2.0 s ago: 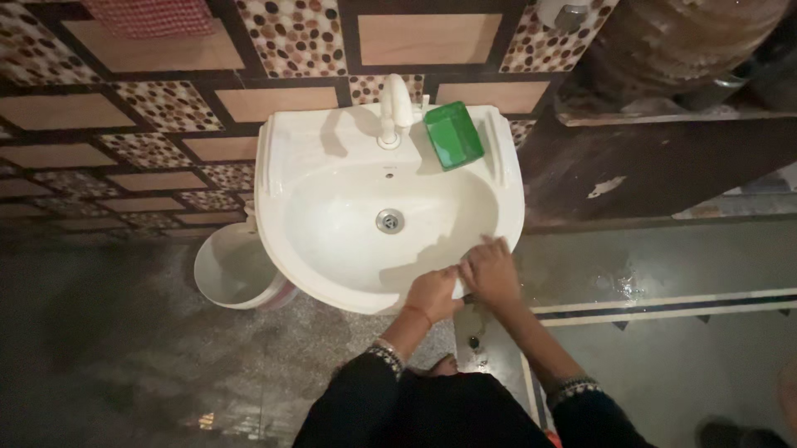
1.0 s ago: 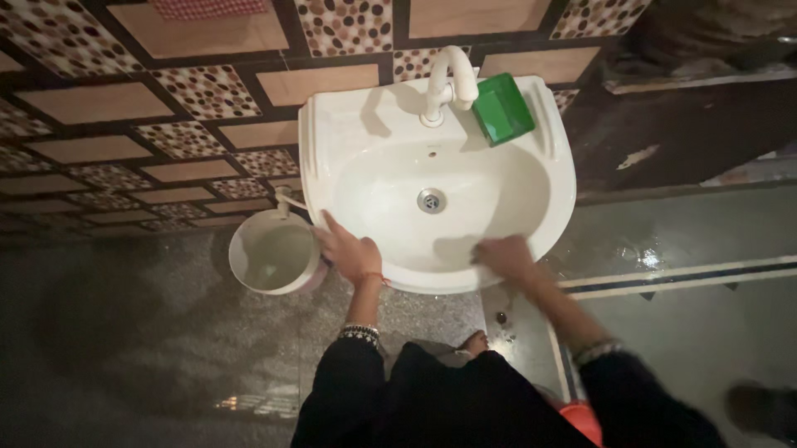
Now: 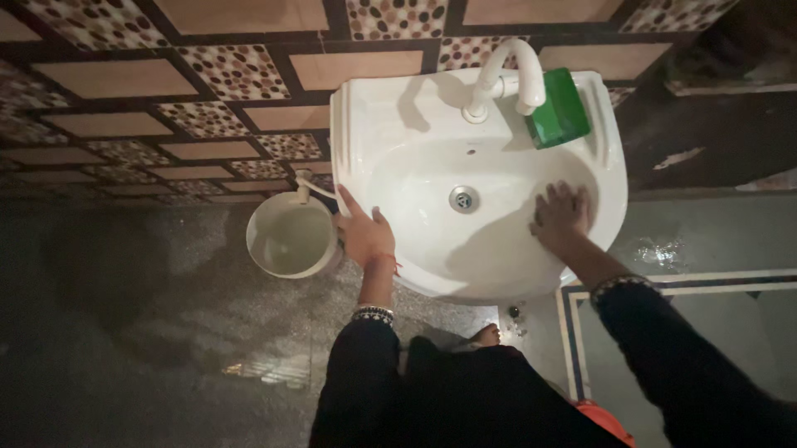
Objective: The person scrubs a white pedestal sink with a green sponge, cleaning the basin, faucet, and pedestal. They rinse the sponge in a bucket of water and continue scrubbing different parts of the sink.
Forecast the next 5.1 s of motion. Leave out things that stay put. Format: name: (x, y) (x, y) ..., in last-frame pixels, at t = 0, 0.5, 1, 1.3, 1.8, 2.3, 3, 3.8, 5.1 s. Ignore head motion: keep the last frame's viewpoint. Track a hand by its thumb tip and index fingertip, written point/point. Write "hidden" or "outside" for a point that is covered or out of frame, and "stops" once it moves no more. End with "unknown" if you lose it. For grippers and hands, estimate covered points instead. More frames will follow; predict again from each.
green sponge: (538, 224) (514, 215) (489, 206) (403, 195) hidden hidden hidden (511, 198) hidden
left hand: (377, 210)/(336, 185) (374, 200)/(323, 176) (375, 188)/(318, 169) (374, 186)/(313, 164) (383, 185)/(319, 164) (387, 175)/(320, 164) (386, 165)/(320, 158) stops
right hand: (530, 230)/(539, 201) (394, 247)/(397, 225) (487, 212)/(488, 182) (392, 195)/(420, 179) (479, 230)/(472, 217) (415, 186)/(391, 186) (502, 249)/(512, 243) (503, 207)/(512, 176) (383, 237)/(395, 214)

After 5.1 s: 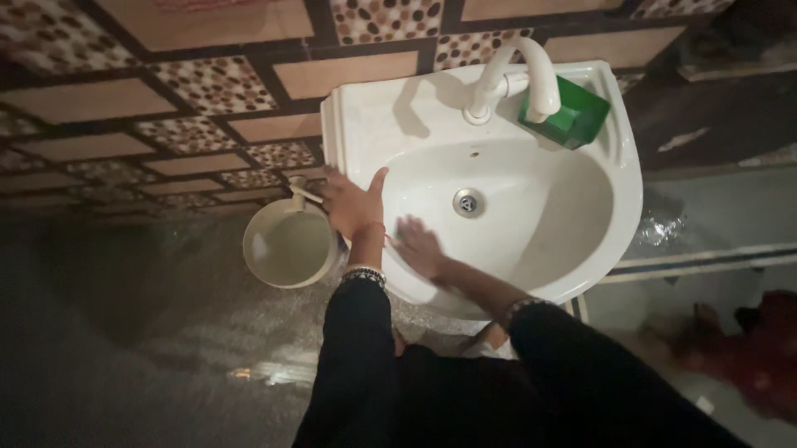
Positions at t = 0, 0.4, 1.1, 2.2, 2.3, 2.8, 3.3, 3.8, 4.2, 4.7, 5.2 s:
green sponge: hidden (454, 272) (464, 266) (362, 185) (360, 183) (368, 162) (376, 142) (429, 120) (374, 116) (356, 139) (362, 96)
left hand: (387, 172)/(321, 169) (382, 196)/(335, 172) (380, 222)/(341, 213) (383, 223)/(343, 201) (378, 219)/(348, 212) (379, 220)/(333, 198) (379, 221)/(334, 193) (378, 212)/(330, 185) (378, 209)/(330, 178) (379, 205)/(329, 175) (383, 205)/(332, 168)
right hand: (391, 243)/(401, 217) (459, 282)/(449, 263) (463, 277)/(453, 267) (369, 167)/(351, 172) (323, 190)/(333, 162) (354, 142)/(356, 120) (381, 155)/(374, 128) (420, 136)/(431, 103) (361, 130)/(375, 103) (343, 162)/(350, 124) (344, 125)/(337, 105)

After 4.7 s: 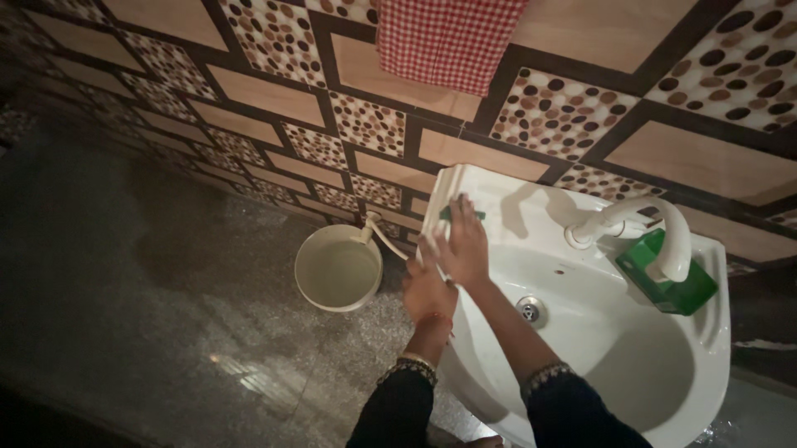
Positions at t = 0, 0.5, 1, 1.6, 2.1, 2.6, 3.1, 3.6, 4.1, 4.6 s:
green sponge: (456, 214) (470, 176) (451, 206) (425, 279) (425, 273) (449, 362) (442, 346) (513, 420) (575, 433) (640, 447)
left hand: (453, 282)/(419, 237) (457, 283)/(423, 232) (459, 275)/(432, 244) (444, 316)/(443, 293) (463, 338)/(452, 314) (420, 311)/(427, 312) (434, 355)/(425, 322) (502, 396)/(512, 387) (529, 386)/(502, 387) (540, 399)/(515, 391)
right hand: (436, 230)/(455, 199) (443, 195)/(444, 176) (422, 243)/(415, 225) (416, 297)/(450, 256) (412, 286)/(454, 251) (443, 383)/(468, 339) (439, 352)/(457, 322) (498, 440)/(522, 405) (515, 398)/(518, 406) (656, 436)/(641, 420)

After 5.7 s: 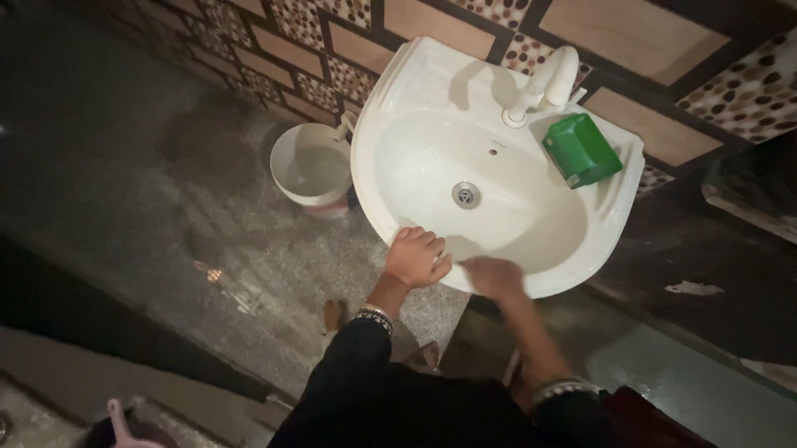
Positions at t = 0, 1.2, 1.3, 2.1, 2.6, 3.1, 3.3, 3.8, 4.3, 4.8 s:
left hand: (445, 257)/(436, 250) (399, 207)/(361, 172) (395, 203)/(356, 170) (395, 194)/(359, 168) (396, 192)/(361, 169) stops
right hand: (465, 267)/(463, 263) (454, 254)/(465, 232) (485, 261)/(500, 233) (427, 195)/(415, 176) (519, 214)/(497, 195) (466, 223)/(488, 211) (420, 199)/(442, 186) (449, 215)/(458, 191) (404, 240)/(404, 216) (478, 245)/(483, 212)

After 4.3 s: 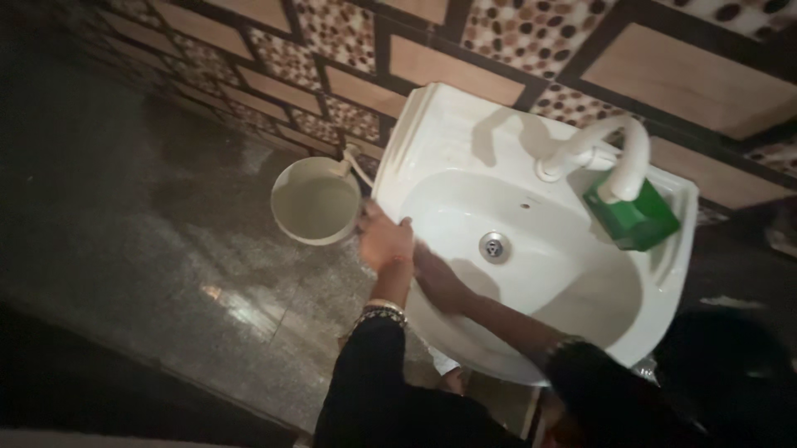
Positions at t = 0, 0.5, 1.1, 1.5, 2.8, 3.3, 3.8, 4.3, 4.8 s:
green sponge: hidden hidden hidden hidden hidden (476, 165) (425, 141) (427, 132) (428, 129)
left hand: (411, 220)/(363, 202) (410, 222)/(362, 202) (410, 219)/(359, 202) (412, 201)/(367, 196) (413, 166)/(387, 140) (412, 155)/(392, 125) (408, 149)/(400, 121) (404, 148)/(399, 120) (410, 145)/(404, 118)
right hand: (416, 277)/(414, 247) (500, 275)/(504, 237) (505, 300)/(508, 265) (487, 327)/(489, 305) (408, 105)/(403, 94) (466, 170)/(486, 151) (413, 144)/(448, 126) (426, 138)/(432, 129) (430, 129)/(432, 125)

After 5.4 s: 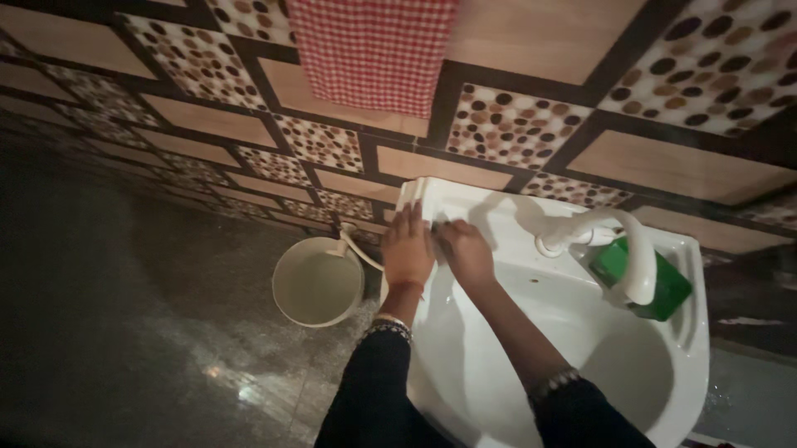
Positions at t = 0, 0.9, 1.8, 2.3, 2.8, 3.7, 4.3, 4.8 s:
green sponge: (438, 231) (441, 243) (429, 193) (433, 180) (431, 183) (427, 188) (434, 258) (480, 219)
left hand: (427, 225)/(417, 200) (427, 225)/(417, 202) (443, 235)/(415, 207) (449, 237)/(407, 214) (449, 235)/(408, 210) (438, 251)/(401, 226) (424, 235)/(408, 214) (430, 239)/(408, 209)
right hand: (442, 241)/(438, 232) (444, 254)/(441, 239) (425, 193)/(425, 185) (427, 180)/(429, 177) (423, 179)/(430, 175) (431, 188)/(431, 184) (432, 266)/(429, 254) (487, 220)/(485, 213)

